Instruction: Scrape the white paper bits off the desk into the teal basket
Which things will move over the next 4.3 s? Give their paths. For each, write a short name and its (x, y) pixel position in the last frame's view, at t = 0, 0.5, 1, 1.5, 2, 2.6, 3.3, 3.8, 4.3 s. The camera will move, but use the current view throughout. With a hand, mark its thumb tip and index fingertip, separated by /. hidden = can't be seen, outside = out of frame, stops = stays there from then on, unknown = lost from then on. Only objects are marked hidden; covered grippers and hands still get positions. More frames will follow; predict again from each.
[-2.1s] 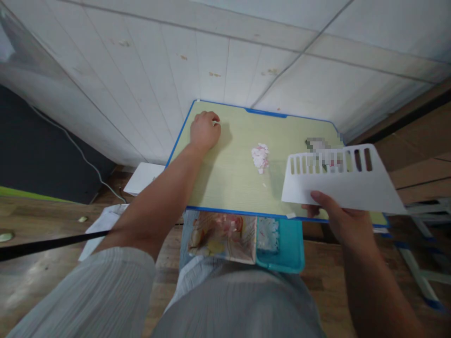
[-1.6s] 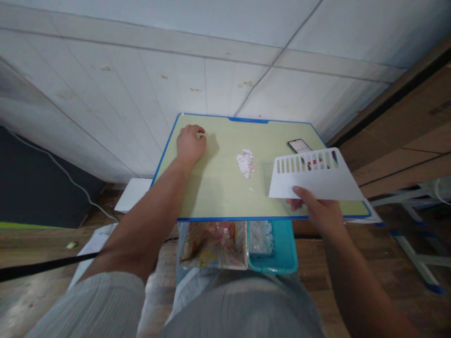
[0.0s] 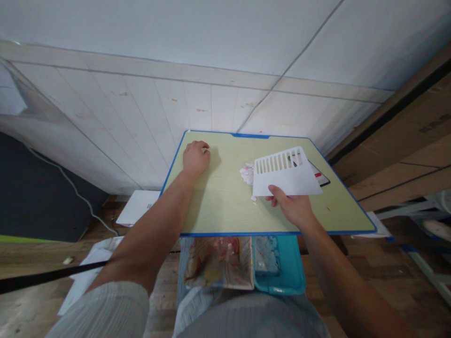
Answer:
white slotted plastic scraper: (284, 174) (290, 175) (286, 180) (286, 184) (289, 184) (283, 185) (286, 189) (286, 188) (287, 185)
left hand: (204, 152)/(209, 150) (204, 152)/(209, 150) (227, 166)/(224, 161) (247, 199)/(233, 194) (247, 200)/(236, 195) (245, 199)/(235, 197) (245, 199)/(234, 197) (244, 198)/(235, 195) (242, 189)/(232, 186)
right hand: (268, 185)/(274, 201) (269, 183)/(272, 195) (268, 190)/(272, 208) (267, 191)/(271, 208) (270, 192)/(274, 208) (265, 193)/(266, 205) (270, 197)/(270, 209) (268, 196)/(269, 208) (269, 192)/(268, 199)

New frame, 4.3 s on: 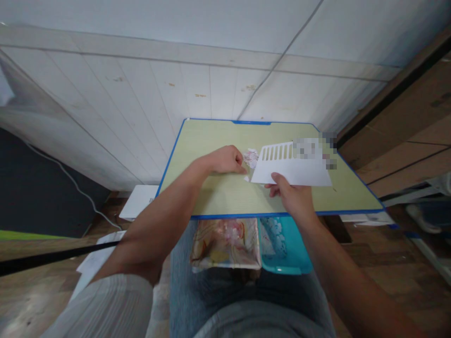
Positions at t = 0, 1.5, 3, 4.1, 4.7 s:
white slotted plastic scraper: (291, 165) (261, 145) (314, 163) (312, 175) (317, 178)
pile of white paper bits: (251, 159) (233, 166) (255, 161) stops
left hand: (244, 173)/(234, 170) (208, 134)/(211, 129) (212, 133)/(215, 127) (214, 132)/(216, 126) (218, 140)/(217, 137)
right hand: (272, 174)/(271, 182) (249, 162)/(251, 165) (286, 170)/(289, 186) (289, 186)/(295, 205) (292, 186)/(296, 202)

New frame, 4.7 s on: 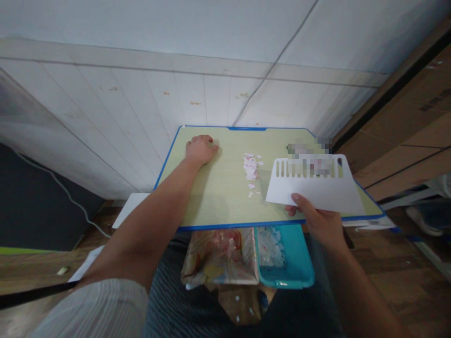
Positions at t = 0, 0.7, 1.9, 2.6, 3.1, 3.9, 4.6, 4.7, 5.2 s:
white slotted plastic scraper: (314, 184) (305, 184) hidden (284, 189) (303, 177) (305, 182) (328, 175) (327, 176) (316, 177)
left hand: (215, 147)/(214, 144) (201, 176)/(196, 168) stops
right hand: (289, 193)/(294, 210) (285, 189)/(289, 195) unknown

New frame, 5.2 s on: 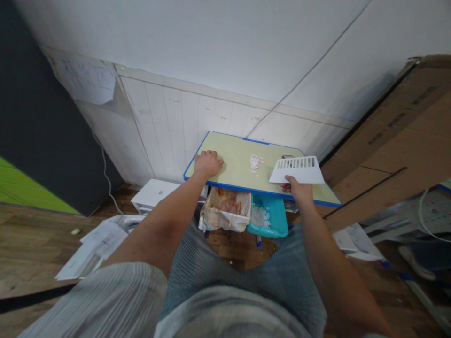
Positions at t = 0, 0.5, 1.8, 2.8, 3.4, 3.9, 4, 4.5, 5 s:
white slotted plastic scraper: (296, 171) (299, 175) (278, 160) (268, 154) (274, 158) (290, 165) (293, 166) (278, 159) (288, 164)
right hand: (283, 176)/(287, 176) (288, 181)/(290, 180) (265, 164)/(266, 167) (261, 160)/(260, 162) (265, 165)/(262, 170) (277, 171)/(276, 175) (280, 171)/(277, 174) (268, 167)/(268, 172) (275, 167)/(275, 173)

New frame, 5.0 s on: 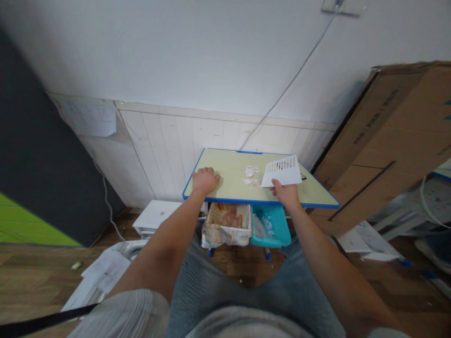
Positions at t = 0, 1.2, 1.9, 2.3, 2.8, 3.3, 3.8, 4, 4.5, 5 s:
white slotted plastic scraper: (282, 172) (271, 176) (267, 180) (265, 181) (281, 173) (282, 164) (280, 168) stops
left hand: (217, 175)/(213, 174) (216, 176)/(213, 174) (217, 175)/(213, 173) (217, 175)/(212, 173) (215, 175)/(211, 173) (227, 162)/(226, 161) (246, 171)/(248, 173) (249, 179)/(252, 181) (248, 184)/(253, 185) (249, 178)/(252, 178)
right hand: (270, 177)/(271, 182) (259, 181)/(260, 186) (254, 186)/(256, 193) (253, 187)/(257, 195) (271, 179)/(273, 181) (270, 170)/(272, 177) (268, 174)/(272, 184) stops

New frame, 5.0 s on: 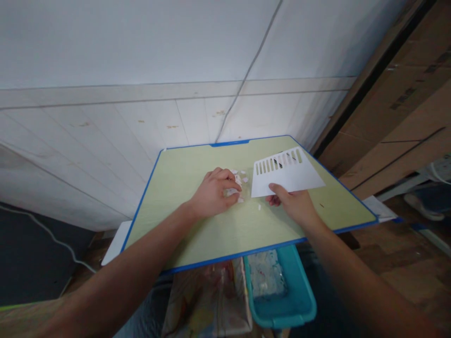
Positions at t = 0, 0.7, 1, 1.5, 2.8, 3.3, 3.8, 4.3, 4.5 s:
white slotted plastic scraper: (284, 174) (293, 173) (301, 174) (304, 175) (308, 205) (275, 167) (263, 173) (261, 177) (262, 179)
pile of white paper bits: (238, 182) (238, 182) (238, 182) (240, 179) (236, 185) (236, 185) (233, 190) stops
left hand: (236, 195)/(240, 193) (207, 172)/(208, 167) (210, 173)/(213, 167) (248, 204)/(249, 197) (217, 168)/(217, 160) (205, 165)/(205, 160) stops
right hand: (267, 184)/(270, 195) (274, 184)/(277, 198) (281, 184)/(281, 199) (284, 186)/(284, 202) (289, 217)/(302, 229) (257, 181)/(264, 187) (246, 187)/(255, 199) (244, 190)/(254, 204) (246, 195)/(257, 209)

